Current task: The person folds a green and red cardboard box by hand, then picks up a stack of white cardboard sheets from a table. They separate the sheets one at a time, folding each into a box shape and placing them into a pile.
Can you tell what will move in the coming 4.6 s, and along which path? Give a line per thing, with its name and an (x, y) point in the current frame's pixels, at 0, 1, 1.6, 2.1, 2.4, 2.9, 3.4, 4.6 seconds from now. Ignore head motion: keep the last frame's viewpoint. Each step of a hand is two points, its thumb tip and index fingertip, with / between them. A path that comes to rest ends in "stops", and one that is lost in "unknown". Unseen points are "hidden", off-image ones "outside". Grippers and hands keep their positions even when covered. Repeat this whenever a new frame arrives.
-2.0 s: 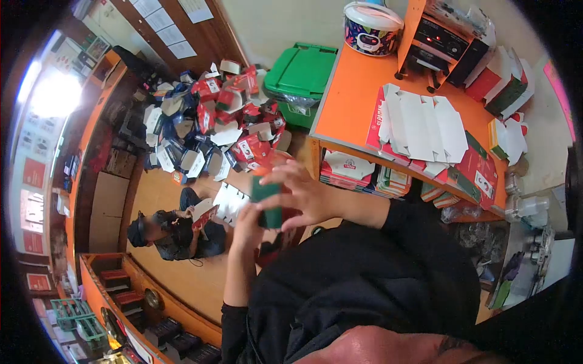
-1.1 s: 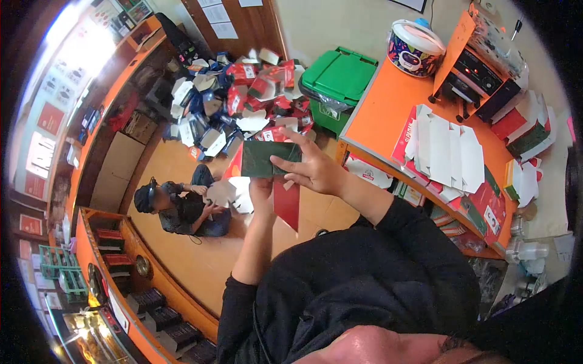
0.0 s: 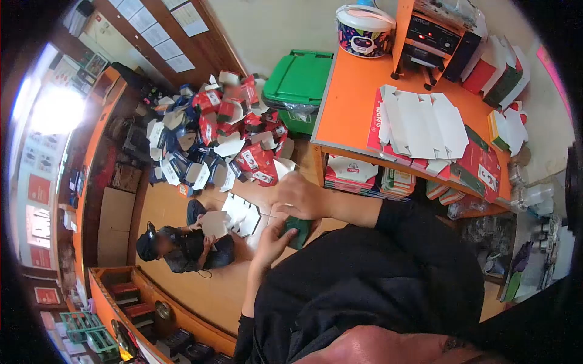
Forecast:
green and red cardboard box: (291, 226) (287, 223) (256, 223) (248, 231) (269, 213) (244, 73) stops
green and red cardboard box: (422, 123) (422, 123) (422, 123) (422, 123) (422, 123) (422, 123) (424, 125) (303, 200)
left hand: (292, 231)/(288, 215) (284, 218)/(292, 215) (267, 215)/(262, 208) (265, 223)/(261, 217) (278, 244)/(271, 225) (259, 257)/(251, 240) (269, 230)/(266, 212) (260, 216)/(254, 219)
right hand: (282, 210)/(278, 201) (290, 222)/(280, 211) (277, 225)/(260, 210) (263, 226)/(244, 217) (261, 178)/(259, 174) (311, 117)/(316, 94) (395, 130)/(402, 129) (319, 189)/(313, 179)

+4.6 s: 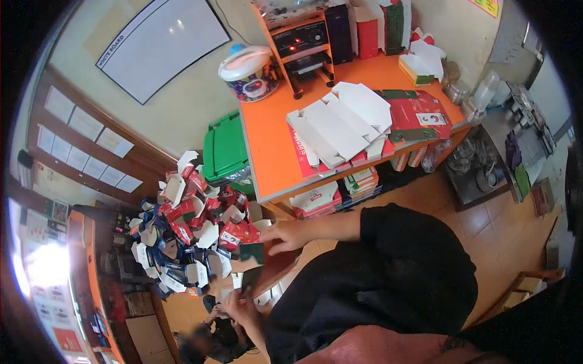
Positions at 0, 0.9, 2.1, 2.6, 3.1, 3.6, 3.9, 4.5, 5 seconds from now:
green and red cardboard box: (262, 264) (264, 259) (247, 257) (283, 265) (276, 251) (279, 248) (275, 255) (258, 271) (195, 207)
left hand: (245, 290)/(242, 294) (244, 279)/(249, 276) (217, 288)/(216, 274) (266, 287)/(258, 275) (274, 287)/(266, 278) (262, 278)/(269, 274) (252, 279)/(254, 271) (243, 290)/(232, 285) (270, 308)/(262, 295)
right hand: (271, 247)/(262, 242) (260, 284)/(233, 273) (262, 266)/(237, 255) (256, 265)/(261, 260) (258, 262)/(248, 258) (258, 273)/(250, 267) (265, 286)/(241, 281) (251, 297)/(233, 293) (189, 213)/(181, 189)

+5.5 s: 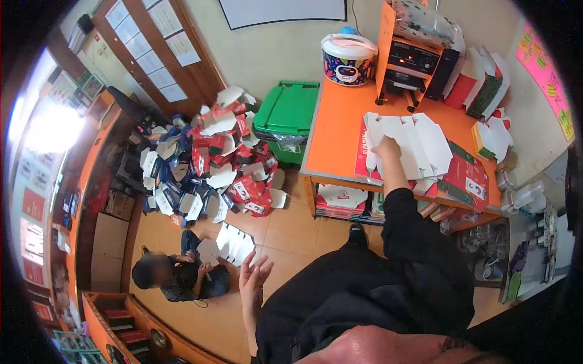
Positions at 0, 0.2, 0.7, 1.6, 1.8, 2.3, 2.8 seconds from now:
green and red cardboard box: (407, 146) (407, 145) (392, 144) (420, 123) (409, 109) (295, 223) (291, 257)
left hand: (257, 268)/(253, 254) (264, 258)/(261, 243) (270, 251)/(269, 236) (272, 248)/(266, 233) (273, 247)/(256, 227) (271, 253)/(264, 249) (282, 255)/(290, 258)
right hand: (370, 149)/(383, 138) (380, 163)/(391, 154) (401, 148)/(398, 146) (423, 146)/(426, 143) (410, 148)/(408, 146) (323, 216)/(323, 210) (287, 251)/(283, 244)

